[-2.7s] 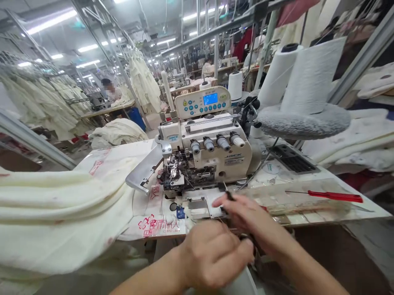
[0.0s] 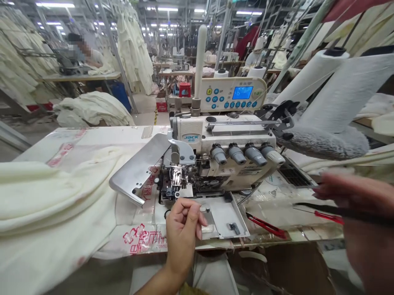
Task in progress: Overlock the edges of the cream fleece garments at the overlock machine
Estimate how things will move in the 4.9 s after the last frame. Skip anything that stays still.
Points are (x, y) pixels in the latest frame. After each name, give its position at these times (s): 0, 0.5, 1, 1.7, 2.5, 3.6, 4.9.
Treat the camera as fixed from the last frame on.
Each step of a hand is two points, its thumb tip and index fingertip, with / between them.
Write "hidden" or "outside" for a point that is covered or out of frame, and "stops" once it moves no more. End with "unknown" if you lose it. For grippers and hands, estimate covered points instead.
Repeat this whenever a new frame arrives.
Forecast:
black tweezers: hidden (247, 224) (243, 225) (219, 186) (217, 184) (221, 186) (237, 212)
thin white thread: (201, 211) (202, 209) (204, 209) (192, 201) (194, 200) (193, 202) (203, 216)
left hand: (197, 201)/(198, 212) (198, 210)/(200, 216) (200, 210)/(204, 216) (180, 217)/(179, 211) (182, 218)/(180, 211) (182, 218)/(182, 212) (208, 216)/(207, 225)

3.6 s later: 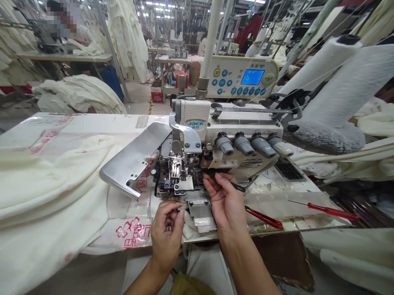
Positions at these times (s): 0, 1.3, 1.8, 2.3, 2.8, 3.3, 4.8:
black tweezers: (223, 179) (242, 206) (253, 209) (247, 215) (242, 212) (213, 181) (211, 179)
thin white thread: (192, 195) (205, 211) (202, 201) (206, 199) (207, 197) (189, 192) (192, 196)
left hand: (180, 211)/(179, 206) (212, 211)/(209, 220) (197, 197)/(197, 203) (201, 200)/(202, 204) (203, 200)/(204, 199) (177, 212)/(175, 204) (180, 214)/(182, 209)
right hand: (216, 176)/(222, 176) (204, 207)/(208, 215) (286, 203)/(248, 201) (231, 207)/(237, 203) (226, 204)/(235, 201) (211, 177)/(218, 180) (211, 177)/(216, 176)

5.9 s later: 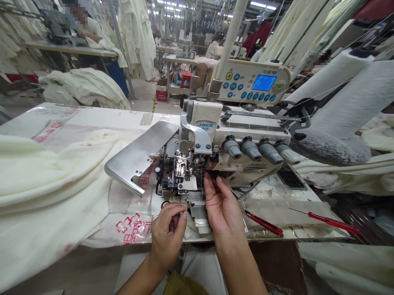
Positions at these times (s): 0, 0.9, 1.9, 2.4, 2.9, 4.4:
black tweezers: (215, 182) (211, 182) (210, 184) (209, 183) (219, 200) hidden
thin white thread: (194, 197) (172, 150) (178, 153) (177, 145) (177, 138) hidden
left hand: (182, 213)/(185, 210) (167, 150)/(168, 152) (181, 159)/(172, 152) unknown
right hand: (216, 178)/(222, 179) (206, 174)/(213, 178) (198, 168)/(204, 172) (199, 167)/(202, 171) (214, 182)/(217, 186) unknown

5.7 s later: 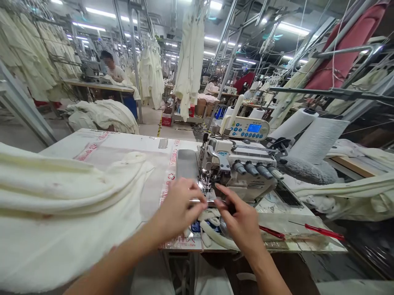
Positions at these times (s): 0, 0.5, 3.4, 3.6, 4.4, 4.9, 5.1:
black tweezers: (229, 205) (231, 216) hidden hidden (194, 143) (197, 145) (197, 145)
left hand: (206, 202)/(206, 206) (195, 188)/(198, 187) (162, 135)/(164, 138) (157, 172)/(158, 172) (199, 177)/(201, 181) (204, 179)/(203, 185) (205, 179)/(202, 184)
right hand: (218, 200)/(213, 189) (227, 218)/(220, 213) unknown

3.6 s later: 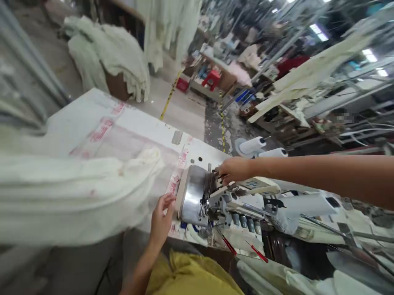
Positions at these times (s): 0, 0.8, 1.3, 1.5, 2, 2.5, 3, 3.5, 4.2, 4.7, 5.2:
black tweezers: hidden (210, 170) (211, 173) (212, 174) (215, 176) (215, 174) (214, 173) (212, 172) (210, 171) (240, 209) (298, 282)
left hand: (173, 202)/(173, 196) (203, 212)/(204, 214) (206, 213)/(204, 217) (207, 212)/(203, 216) (206, 214)/(202, 216) (204, 217)/(200, 217) (203, 215)/(201, 215) (204, 218)/(201, 217) (208, 218)/(205, 219) (188, 200)/(184, 207) (197, 223)/(207, 217)
right hand: (224, 176)/(230, 176) (213, 170)/(215, 171) (214, 171)/(215, 172) (215, 172)/(217, 171) (221, 176)/(224, 174) unknown

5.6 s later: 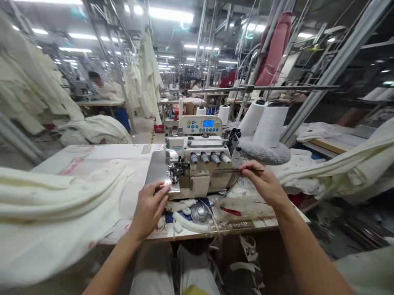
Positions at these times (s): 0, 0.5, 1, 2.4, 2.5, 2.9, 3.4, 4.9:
black tweezers: (246, 170) (226, 168) (221, 176) stops
cream fleece garment: (58, 213) (47, 200) (58, 211) (83, 209) (83, 209) (86, 205) (96, 204) (83, 206)
left hand: (162, 197)/(167, 186) (110, 182)/(109, 175) (112, 173)/(113, 164) (169, 187)/(165, 186) (168, 187)/(165, 186) (169, 181)/(167, 182) (169, 180)/(166, 184) (167, 177)/(164, 179)
right hand: (242, 170)/(240, 170) (228, 170)/(236, 159) unknown

